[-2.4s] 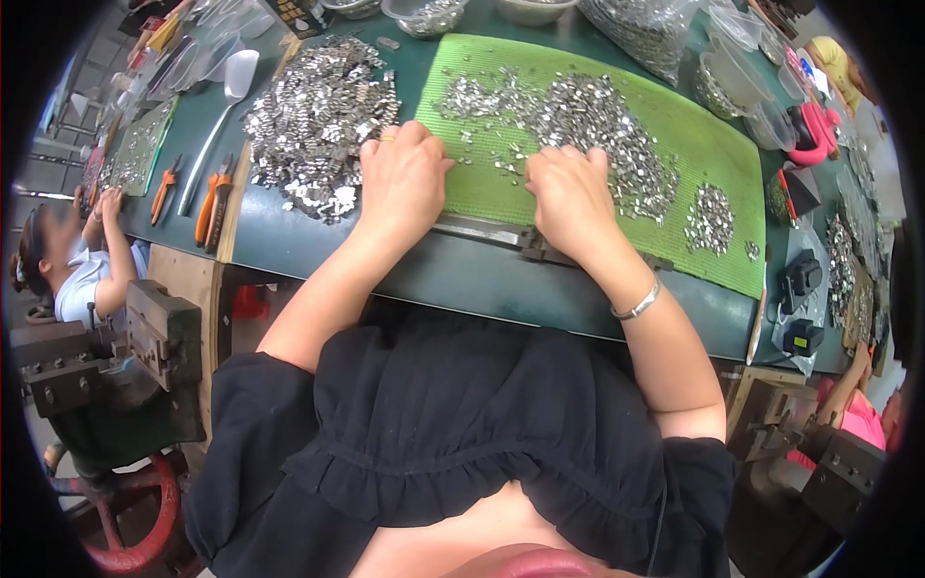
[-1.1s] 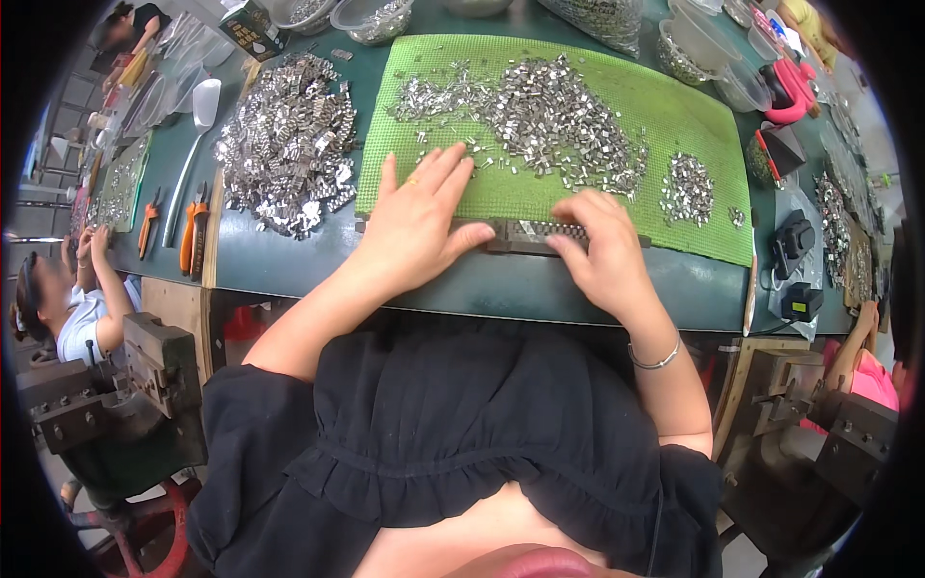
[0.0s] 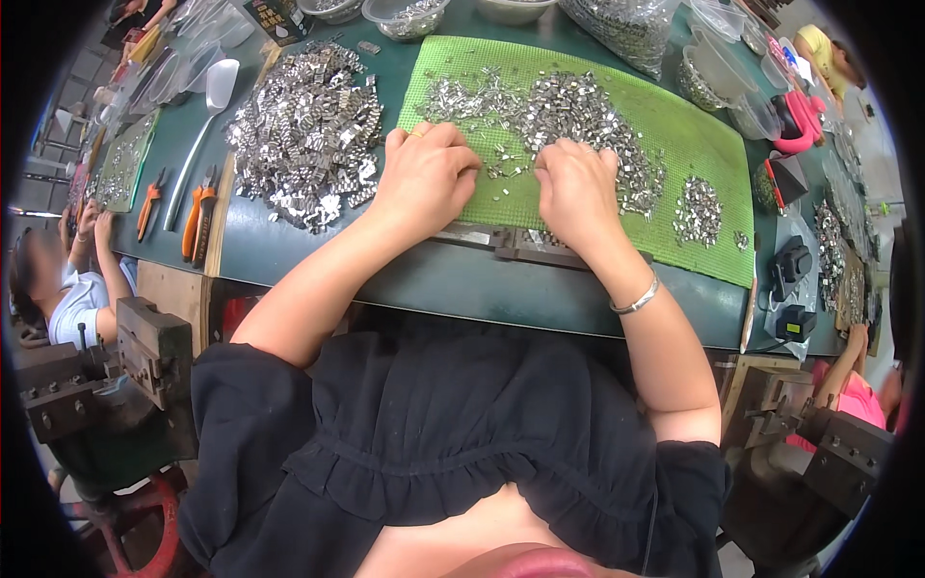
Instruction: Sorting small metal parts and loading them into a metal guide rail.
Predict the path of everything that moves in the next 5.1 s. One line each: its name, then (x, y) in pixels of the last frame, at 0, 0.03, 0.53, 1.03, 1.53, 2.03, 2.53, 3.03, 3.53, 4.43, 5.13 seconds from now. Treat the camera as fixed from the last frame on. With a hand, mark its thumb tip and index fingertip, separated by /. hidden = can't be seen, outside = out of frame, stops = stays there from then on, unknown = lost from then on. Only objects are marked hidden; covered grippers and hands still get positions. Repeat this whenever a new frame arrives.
left hand: (469, 177)/(471, 169) (467, 177)/(470, 170) (467, 186)/(464, 180) (473, 191)/(472, 184) (545, 245)/(548, 238) (539, 254)/(548, 241) (468, 192)/(478, 182) (486, 203)/(489, 197) (484, 207)/(493, 202) (481, 205)/(489, 196) (563, 247)/(564, 239)
right hand: (545, 175)/(546, 181) (546, 177)/(547, 183) (563, 209)/(556, 208) (547, 203)/(548, 207) (583, 251)/(584, 245) (574, 250)/(578, 242) (535, 173)/(532, 172) (544, 171)/(538, 169) (528, 177)/(527, 181) (559, 213)/(556, 214) (603, 249)/(604, 245)

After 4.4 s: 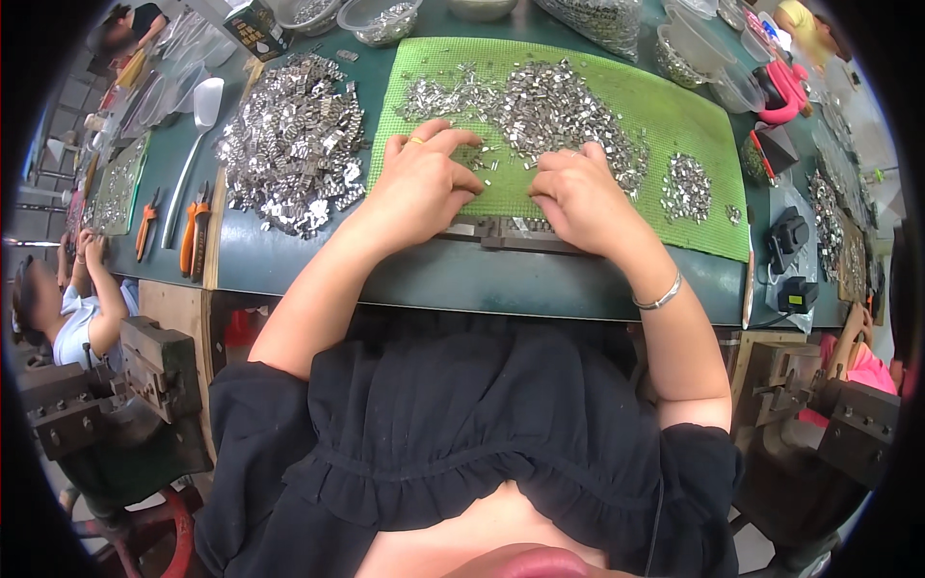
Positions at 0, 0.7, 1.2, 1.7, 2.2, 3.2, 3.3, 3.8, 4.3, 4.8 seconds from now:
left hand: (464, 197)/(472, 188) (549, 232)/(549, 223) (538, 238)/(544, 226) (468, 183)/(473, 175) (476, 181)/(478, 173) (553, 240)/(557, 233) (554, 242)/(556, 234) (581, 224)/(586, 203) (638, 243)/(654, 198) (629, 218)/(631, 207)
right hand: (543, 198)/(540, 200) (590, 230)/(590, 225) (572, 236)/(573, 229) (566, 235)/(572, 214) (606, 243)/(622, 223) (614, 246)/(627, 228) (630, 244)/(641, 230) (649, 249)/(660, 226) (672, 246)/(675, 229) (657, 226)/(660, 230)

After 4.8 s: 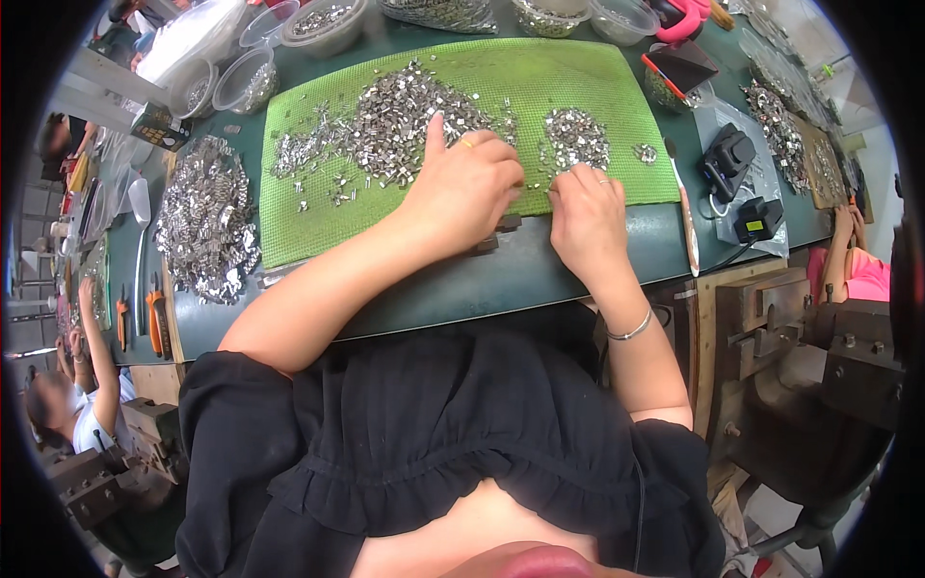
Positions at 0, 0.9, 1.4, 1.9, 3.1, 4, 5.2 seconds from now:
left hand: (513, 199)/(514, 186) (515, 185)/(520, 178) (518, 187)/(522, 183) (519, 193)/(521, 192) (441, 242)/(445, 234) (495, 187)/(500, 181) (441, 233)/(435, 229)
right hand: (554, 196)/(558, 199) (578, 204)/(571, 195) (580, 204)/(573, 195) (577, 203)/(570, 196) (479, 230)/(470, 221) (641, 158)/(637, 152) (632, 188)/(632, 187)

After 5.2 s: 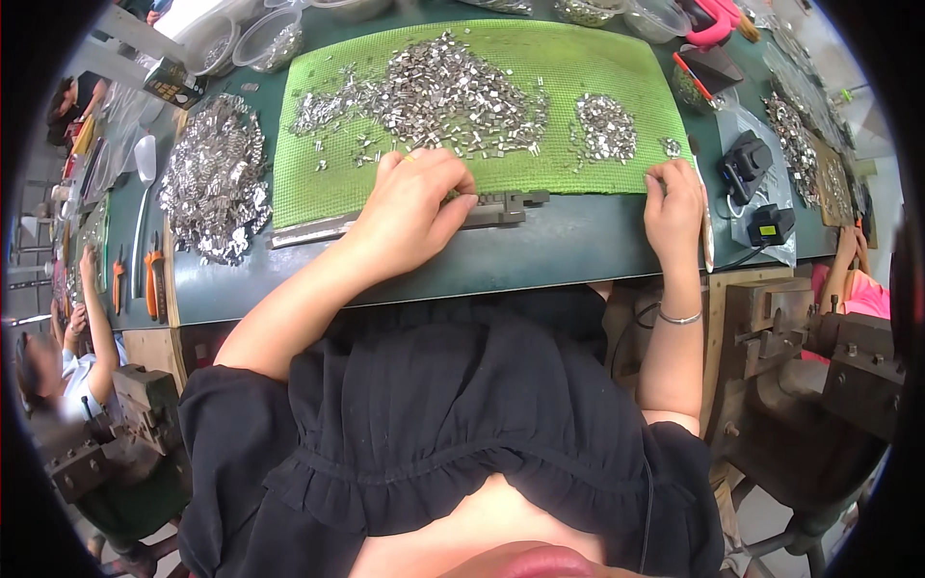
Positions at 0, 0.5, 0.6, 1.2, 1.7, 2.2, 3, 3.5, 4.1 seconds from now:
left hand: (464, 201)/(458, 197) (457, 199)/(451, 195) (460, 202)/(456, 197) (466, 209)/(472, 199) (459, 175)/(462, 126) (416, 192)/(426, 172) (441, 202)/(442, 184) (432, 185)/(433, 141) (433, 212)/(435, 180)
right hand: (652, 178)/(653, 177) (651, 178)/(647, 173) (649, 182)/(647, 180) (661, 186)/(661, 185) (515, 203)/(512, 197) (513, 193)/(513, 184) (480, 182)/(483, 183) (510, 214)/(500, 190) (501, 202)/(512, 190)

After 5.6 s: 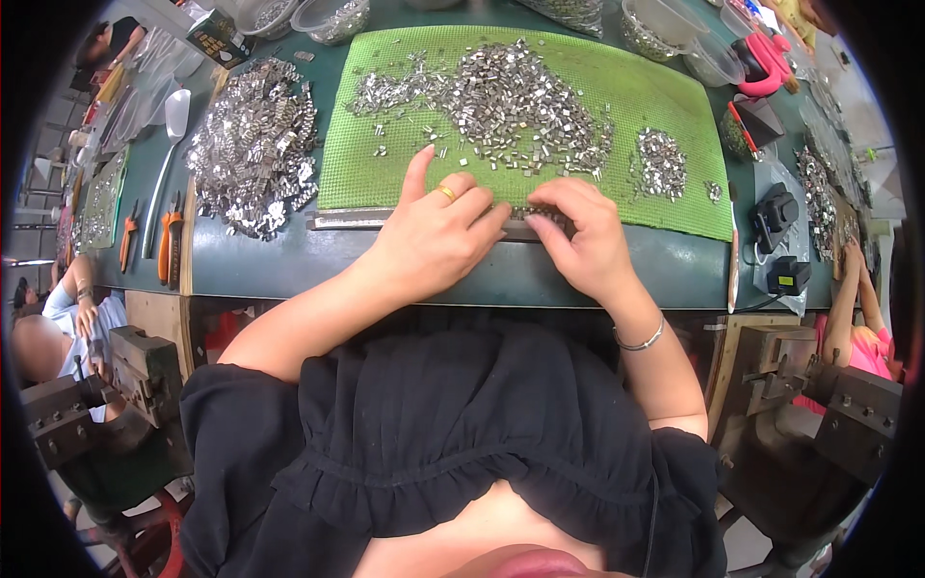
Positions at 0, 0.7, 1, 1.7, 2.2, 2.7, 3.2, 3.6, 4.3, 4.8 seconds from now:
left hand: (489, 233)/(502, 211) (497, 167)/(494, 163) (510, 210)/(510, 205) (512, 163)/(514, 158) (509, 227)/(518, 215) (524, 240)/(516, 176) (500, 181)/(497, 174) (496, 187)/(494, 183) (499, 178)/(492, 165) (478, 216)/(482, 198)
right hand: (535, 218)/(534, 202) (537, 186)/(543, 185) (545, 214)/(551, 205) (543, 168)/(539, 173) (560, 206)/(564, 202) (548, 213)/(550, 202) (562, 173)/(563, 171) (558, 176)/(558, 174) (568, 182)/(566, 178) (572, 190)/(575, 186)

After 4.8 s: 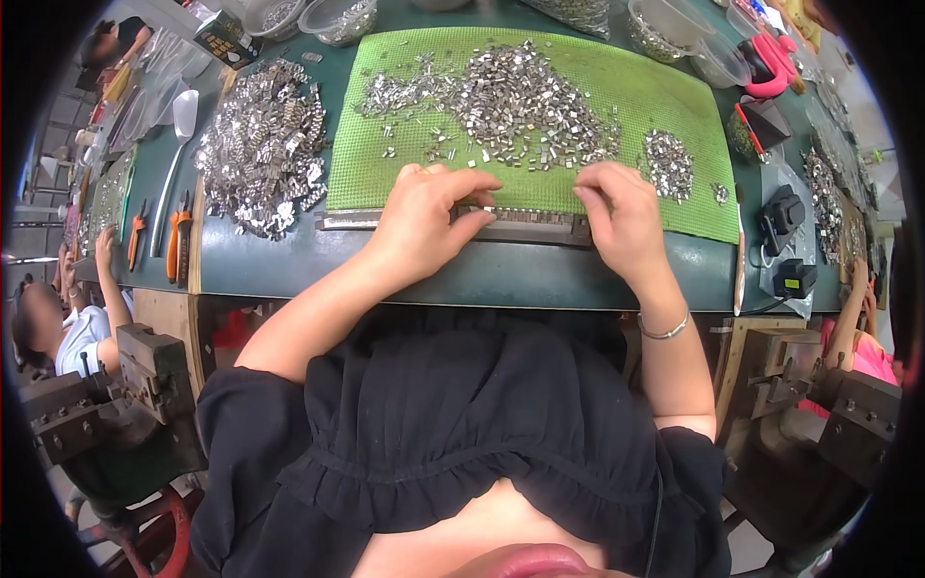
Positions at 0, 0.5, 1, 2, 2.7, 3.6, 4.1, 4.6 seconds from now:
long metal guide rail: (509, 227) (509, 227) (509, 227) (509, 227) (505, 224) (541, 238) stops
left hand: (485, 216)/(489, 199) (488, 221)/(491, 211) (474, 227)/(481, 207) (491, 209)/(491, 200) (330, 240)/(312, 218) (521, 256)/(537, 220) (581, 199)/(598, 162) (561, 206)/(569, 195)
right hand: (578, 191)/(582, 187) (572, 223)/(569, 200) (564, 235)/(564, 217) (571, 240)/(578, 213) (605, 232)/(608, 219) (607, 190)/(607, 163) (604, 229)/(599, 204) (615, 212)/(616, 202)

